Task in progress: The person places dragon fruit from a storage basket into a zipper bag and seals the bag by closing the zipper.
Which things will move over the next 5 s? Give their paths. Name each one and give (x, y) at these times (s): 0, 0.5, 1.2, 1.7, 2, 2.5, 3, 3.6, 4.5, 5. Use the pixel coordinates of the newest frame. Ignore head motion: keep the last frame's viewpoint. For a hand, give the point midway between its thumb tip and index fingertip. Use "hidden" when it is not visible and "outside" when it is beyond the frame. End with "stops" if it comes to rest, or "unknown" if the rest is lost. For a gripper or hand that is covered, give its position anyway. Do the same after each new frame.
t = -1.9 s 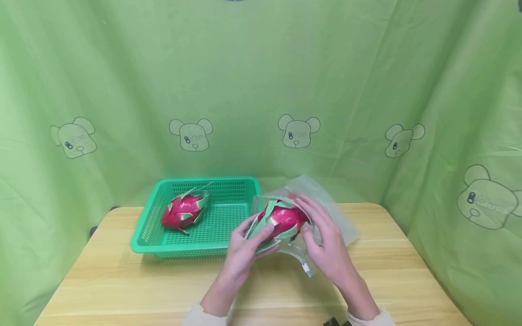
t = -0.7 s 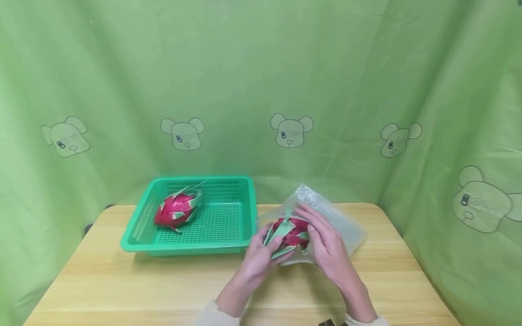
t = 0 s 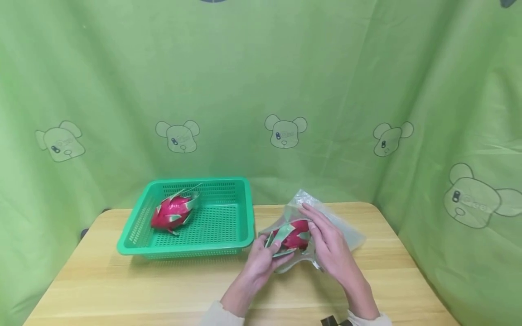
red dragon fruit with green leaves: (291, 236) (295, 238) (297, 237) (300, 240) (303, 240) (305, 241) (308, 241) stops
translucent zipper bag: (318, 227) (321, 229) (319, 229) (322, 230) (324, 230) (325, 231) (324, 232) (321, 231) (316, 234) (307, 233)
left hand: (290, 235) (295, 236) (298, 234) (298, 232) (299, 232) (298, 238) (296, 243) (296, 256) (286, 249) (284, 237)
right hand: (317, 215) (318, 215) (319, 215) (319, 216) (320, 216) (321, 215) (329, 211) (332, 209) stops

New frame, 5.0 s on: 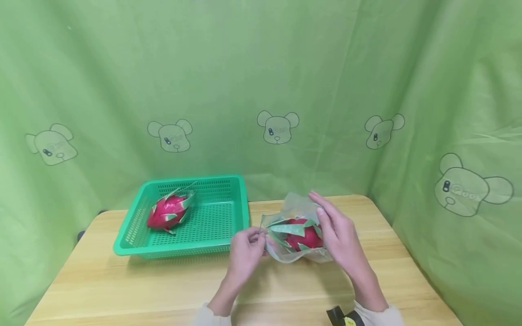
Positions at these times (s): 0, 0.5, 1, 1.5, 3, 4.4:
red dragon fruit with green leaves: (303, 235) (297, 232) (289, 234) (282, 245) (281, 237) (285, 240)
translucent zipper bag: (301, 227) (297, 226) (294, 225) (293, 228) (295, 222) (294, 212)
left hand: (279, 233) (278, 224) (271, 209) (270, 193) (286, 165) (288, 157)
right hand: (327, 201) (329, 190) (326, 183) (329, 178) (330, 180) (335, 163)

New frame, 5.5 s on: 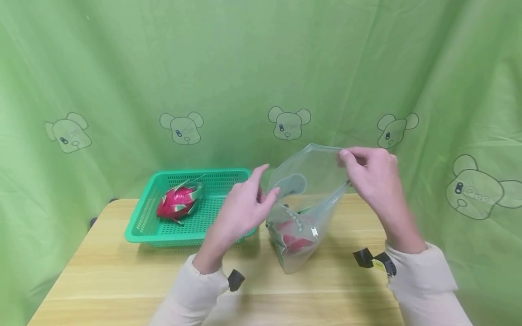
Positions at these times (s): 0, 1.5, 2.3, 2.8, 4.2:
translucent zipper bag: (303, 206) (312, 210) (316, 211) (313, 204) (320, 221)
left hand: (288, 176) (300, 171) (293, 160) (303, 150) (304, 168)
right hand: (353, 152) (365, 166) (371, 166) (366, 170) (347, 177)

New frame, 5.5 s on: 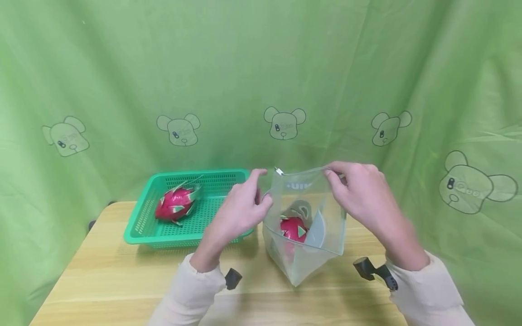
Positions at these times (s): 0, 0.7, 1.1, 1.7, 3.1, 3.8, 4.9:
red dragon fruit with green leaves: (293, 235) (292, 234) (294, 235) (297, 234) (299, 219) stops
translucent zipper bag: (303, 224) (302, 223) (307, 220) (311, 215) (299, 209) (288, 214) (282, 218)
left hand: (282, 183) (282, 182) (283, 171) (290, 162) (283, 179) (266, 200) (266, 203)
right hand: (336, 171) (339, 189) (352, 178) (361, 166) (321, 171) (314, 173) (308, 182)

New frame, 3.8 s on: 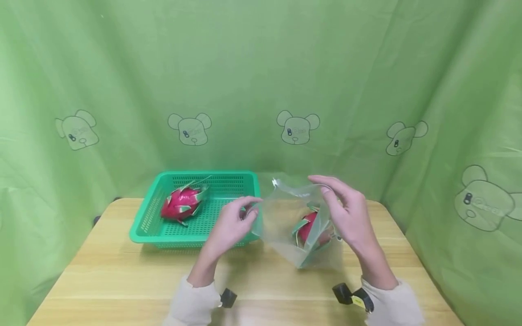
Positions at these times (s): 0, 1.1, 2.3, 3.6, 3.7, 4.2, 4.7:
left hand: (275, 206) (276, 210) (211, 177) (214, 180) (214, 182) (216, 189) (212, 192)
right hand: (328, 182) (322, 191) (324, 194) (329, 194) stops

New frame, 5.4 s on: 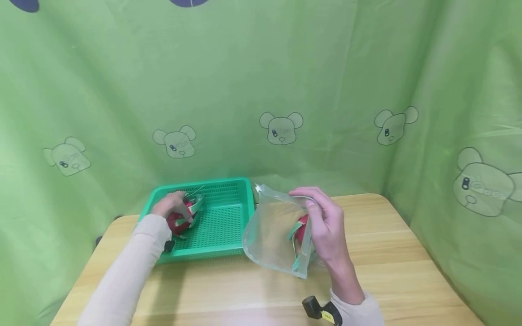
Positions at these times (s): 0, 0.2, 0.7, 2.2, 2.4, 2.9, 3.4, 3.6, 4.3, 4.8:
red dragon fruit with green leaves: (180, 219) (180, 219) (179, 219) (177, 200) (175, 199) (166, 196) (158, 197) (155, 198) stops
left hand: (203, 205) (202, 207) (203, 211) (191, 190) (187, 187) (174, 187) (157, 190) (154, 193) stops

